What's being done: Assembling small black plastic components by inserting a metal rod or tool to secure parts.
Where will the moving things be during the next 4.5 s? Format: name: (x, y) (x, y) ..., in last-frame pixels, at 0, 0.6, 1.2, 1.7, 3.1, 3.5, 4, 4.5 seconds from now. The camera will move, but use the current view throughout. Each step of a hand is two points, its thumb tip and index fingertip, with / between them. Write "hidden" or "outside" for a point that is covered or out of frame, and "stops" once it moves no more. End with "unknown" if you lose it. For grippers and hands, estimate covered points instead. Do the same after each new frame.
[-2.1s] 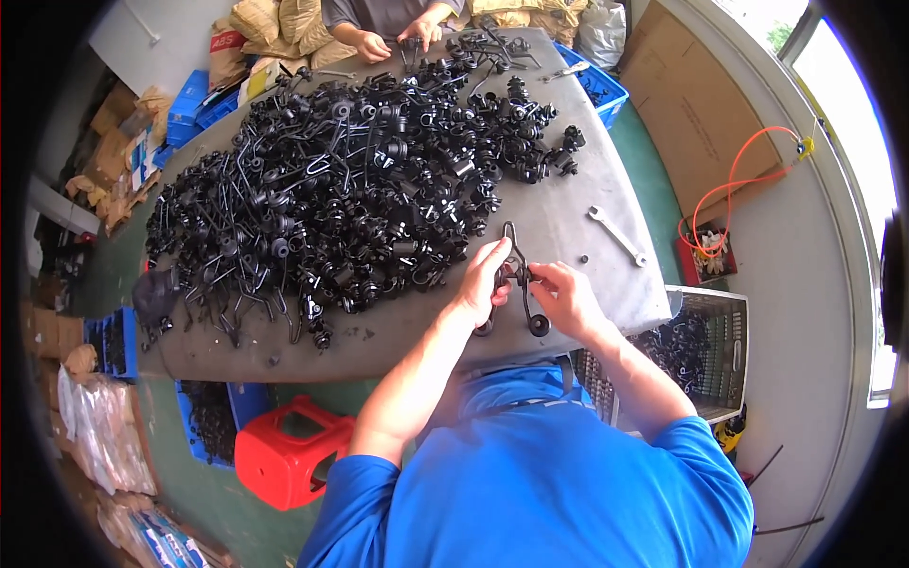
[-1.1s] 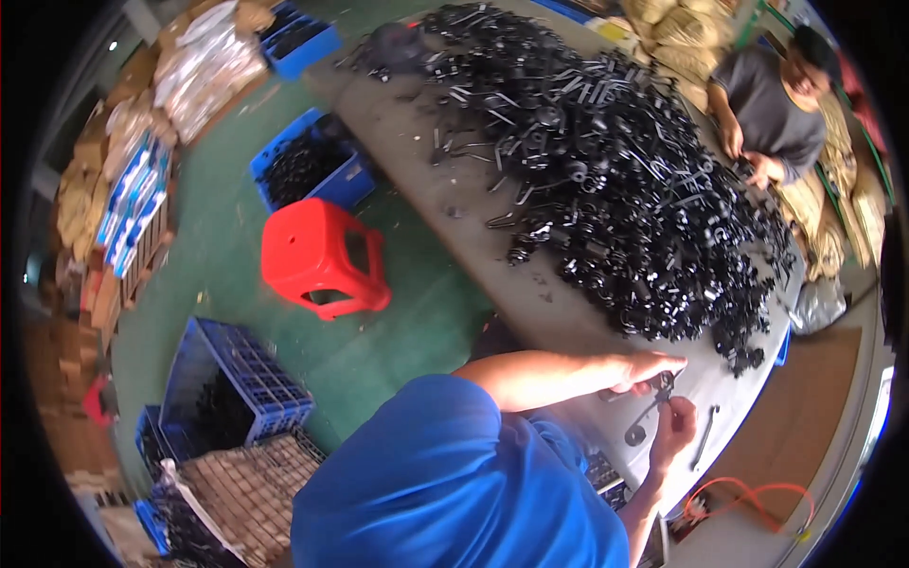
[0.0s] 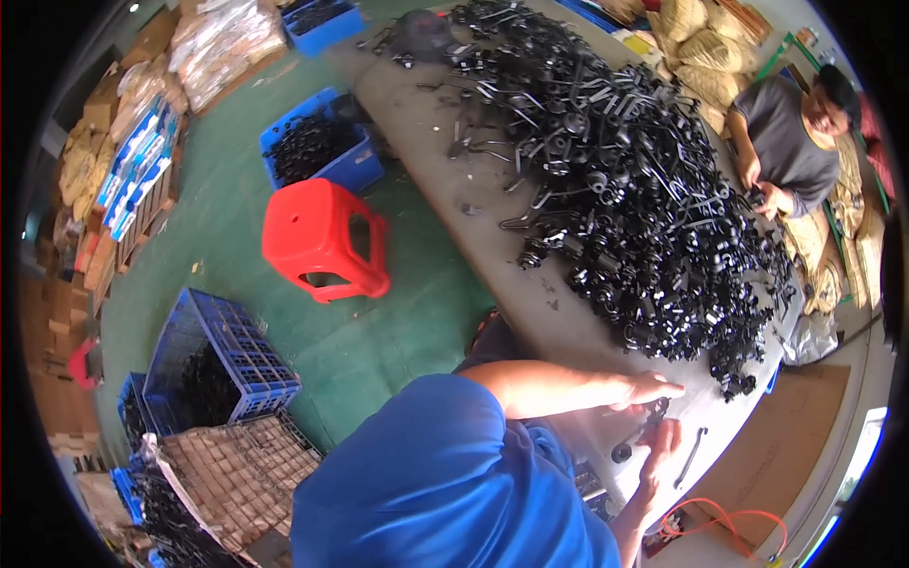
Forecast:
silver open-end wrench: (690, 457) (690, 457) (690, 457) (690, 457) (678, 397) (681, 447) (697, 424) (700, 423)
black V-shaped wire spring frame: (646, 419) (656, 414) (660, 413) (654, 413) (670, 347) (666, 431) (707, 373) (701, 491)
left hand: (683, 390)/(668, 402) (683, 390)/(674, 392) (684, 396)/(675, 394) (678, 397)/(671, 394) (689, 344)/(686, 322) (649, 439)/(668, 439) (699, 396)/(716, 380) (716, 454)/(748, 429)
right hand: (677, 419)/(657, 430) (672, 416)/(644, 435) (672, 418)/(647, 434) (661, 418)/(642, 428) (667, 415)/(674, 412) (725, 431)/(718, 432) (713, 441)/(700, 440) (696, 491)/(694, 490)

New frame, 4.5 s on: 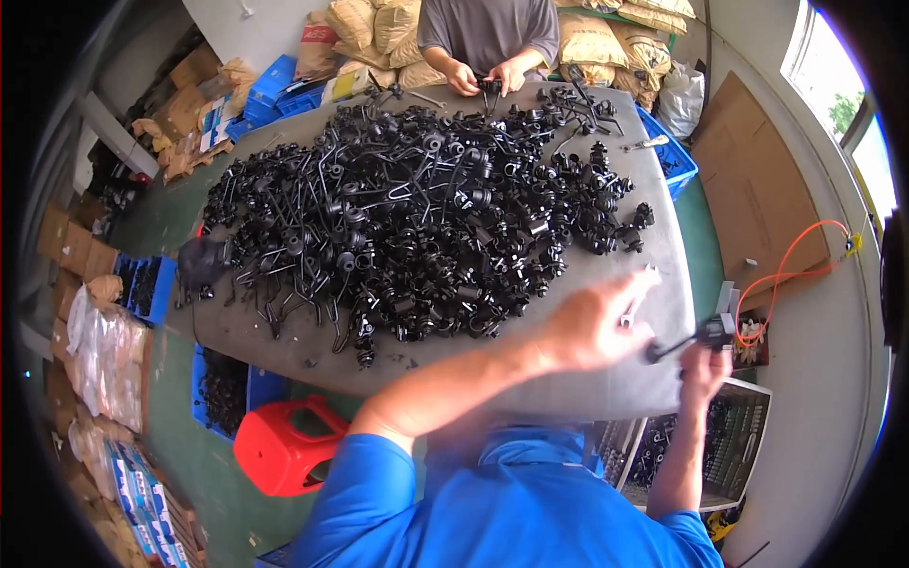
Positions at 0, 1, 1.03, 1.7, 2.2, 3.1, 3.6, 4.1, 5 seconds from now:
black V-shaped wire spring frame: hidden (441, 82) (454, 79) (556, 330) (560, 351) stops
black ring clamp with bolt: hidden hidden hidden (564, 260) (582, 298) (591, 322) (590, 321) (590, 323) (602, 316)
left hand: (646, 329)/(653, 276) (427, 83)/(425, 68) (443, 90)/(441, 76) (534, 366)/(536, 358) (555, 352)/(550, 303) (588, 315)/(582, 298) (591, 315)/(585, 300) (590, 313)/(586, 298) (601, 319)/(597, 288)
right hand: (698, 341)/(697, 342) (694, 461)/(696, 460) (702, 451)/(704, 450) (564, 270)/(573, 256) (586, 291)/(584, 296) (603, 324)/(593, 325) (599, 327)/(595, 324) (600, 332)/(596, 327) (609, 341)/(611, 323)

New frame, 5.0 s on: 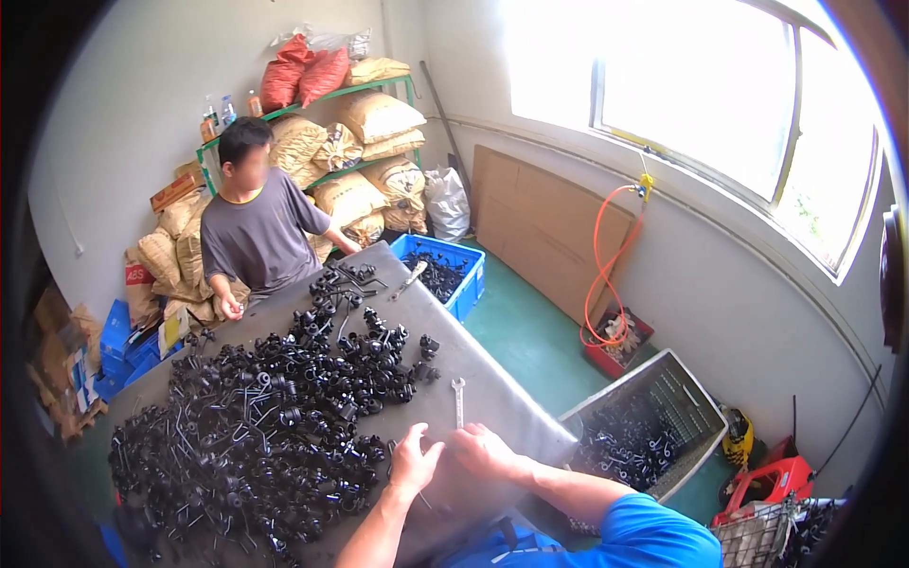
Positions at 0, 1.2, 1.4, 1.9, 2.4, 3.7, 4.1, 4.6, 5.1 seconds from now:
black ring clamp with bolt: (443, 443) (415, 473) (418, 475) (415, 490) (416, 484) (414, 480) (409, 483) stops
small black clamp washer: hidden hidden hidden (445, 453) (445, 453) (445, 453) (445, 452) (424, 481) (417, 487)
left hand: (443, 446)/(424, 427) (402, 470)/(401, 465) (400, 473)/(401, 472) (402, 479)/(410, 476) (412, 486)/(401, 470) (427, 483)/(411, 470) (423, 485)/(411, 474) (403, 479)/(401, 470) (390, 473)/(404, 470)
right hand: (463, 456)/(455, 443) (415, 489)/(405, 467) (412, 493)/(405, 473) (420, 501)/(405, 481) (446, 451)/(447, 441) (439, 487)/(429, 476) (450, 452)/(443, 442) (433, 482)/(427, 475) (431, 492)/(424, 484)

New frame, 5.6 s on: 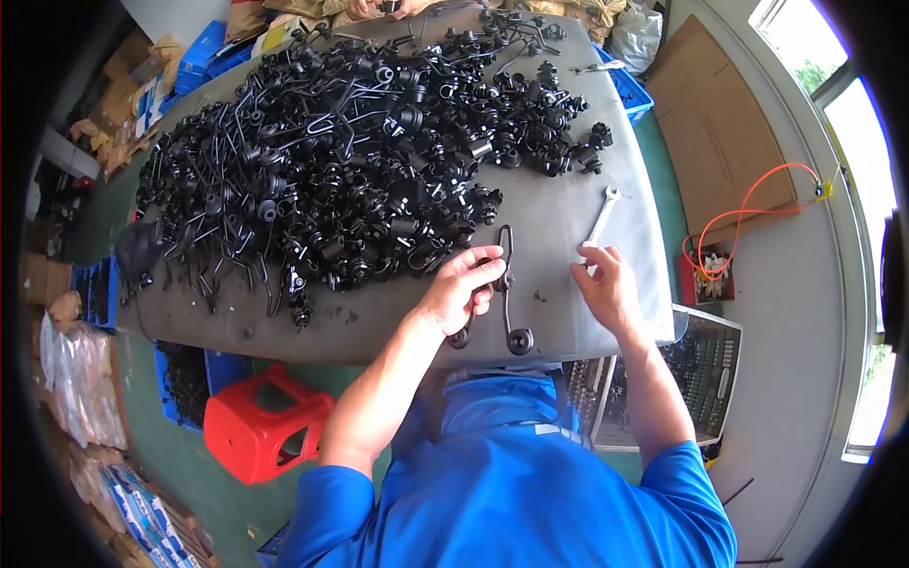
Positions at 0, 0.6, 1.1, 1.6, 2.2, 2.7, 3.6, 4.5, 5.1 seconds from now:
black V-shaped wire spring frame: (500, 288) (504, 275) (511, 283) (506, 284) (507, 285) (512, 285) (518, 283) (516, 283) (514, 276)
small black nut: (582, 264) (517, 270) hidden hidden hidden hidden hidden (526, 281) (529, 277)
left hand: (495, 262)/(500, 253) (500, 252)/(500, 244) (504, 259)/(505, 252) (501, 262)/(503, 255) (501, 262)/(506, 254) (508, 261)/(513, 256) (516, 263)/(518, 255) (490, 235)/(512, 250) (494, 233)/(512, 239)
right hand: (579, 269)/(583, 256) (521, 280)/(525, 272) (524, 275)/(527, 273) (523, 289)/(525, 283) (524, 294)/(526, 289) (530, 291)/(531, 281) (534, 277)/(537, 289) (535, 268)/(537, 298) (544, 252)/(536, 284)

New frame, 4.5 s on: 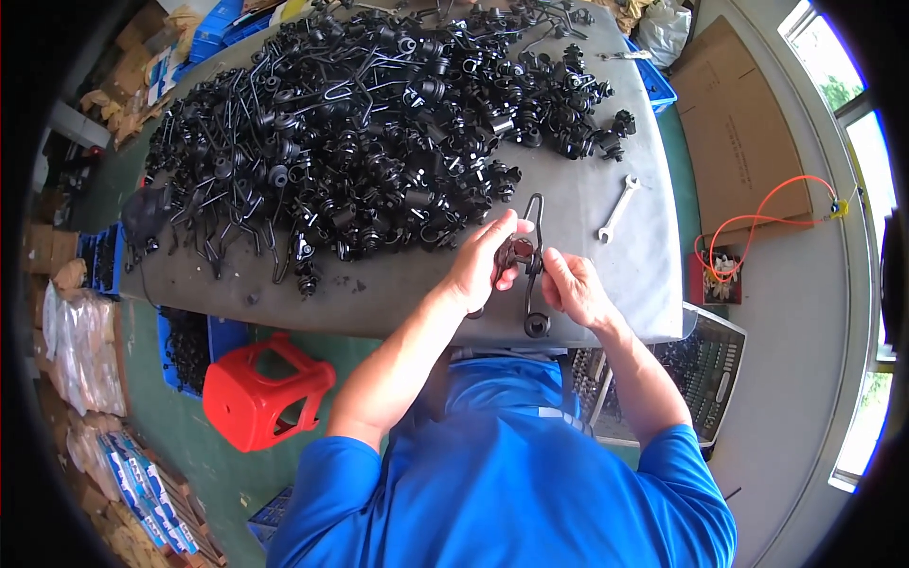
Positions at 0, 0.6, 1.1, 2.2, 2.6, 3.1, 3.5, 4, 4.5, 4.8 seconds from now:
silver open-end wrench: (618, 209) (618, 209) (618, 209) (589, 229) (543, 238) (578, 285) (607, 201) stops
black V-shaped wire spring frame: (530, 264) (529, 257) (534, 252) (486, 218) (480, 199) (543, 287) (548, 200) (736, 346) hidden hidden
black ring clamp with bolt: (521, 256) (524, 252) (528, 249) (477, 204) (492, 210) (537, 302) (545, 214) (745, 354) hidden hidden
left hand: (507, 212)/(529, 230) (513, 211)/(529, 219) (518, 215)/(524, 210) (489, 199)/(479, 190) (511, 221)/(495, 198) (538, 316)/(549, 289) (572, 227)/(562, 192) (364, 111)/(342, 97) (362, 59)/(347, 56) (264, 4)/(252, 15)
right hand: (550, 250)/(550, 281) (562, 235)/(551, 266) (556, 242)/(552, 274) (592, 256)/(595, 257) (561, 265)/(566, 259) (609, 220)/(602, 234) (590, 240)/(592, 213) (733, 344)/(730, 347) (639, 389)/(638, 386) (670, 354)/(670, 350)

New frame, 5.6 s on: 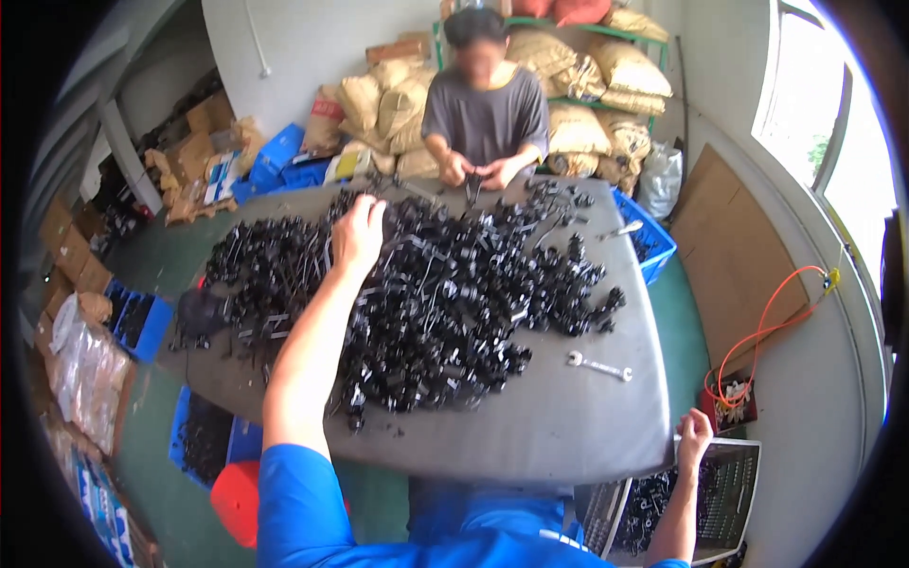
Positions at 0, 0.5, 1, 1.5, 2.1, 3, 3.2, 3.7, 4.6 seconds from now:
black V-shaped wire spring frame: (366, 203) (450, 289) (595, 397) (553, 403) (540, 397) stops
black ring clamp with bolt: hidden hidden hidden (490, 347) (490, 332) (587, 406) (588, 411) (586, 405) (585, 399)
left hand: (382, 203)/(373, 202) (442, 230)/(441, 224) (588, 372)/(580, 340) (493, 354)/(489, 337) (484, 317)/(495, 306) (586, 409)/(597, 381) (586, 396)/(587, 377) (582, 390)/(584, 377) (582, 383)/(584, 375)
right hand: (690, 416)/(690, 411) (668, 390)/(678, 376) (563, 399)/(565, 376) (543, 399)/(559, 403) (557, 402)/(566, 391) (596, 400)/(594, 412) (600, 405)/(599, 410) (599, 402)/(595, 406) (599, 403)/(596, 399)

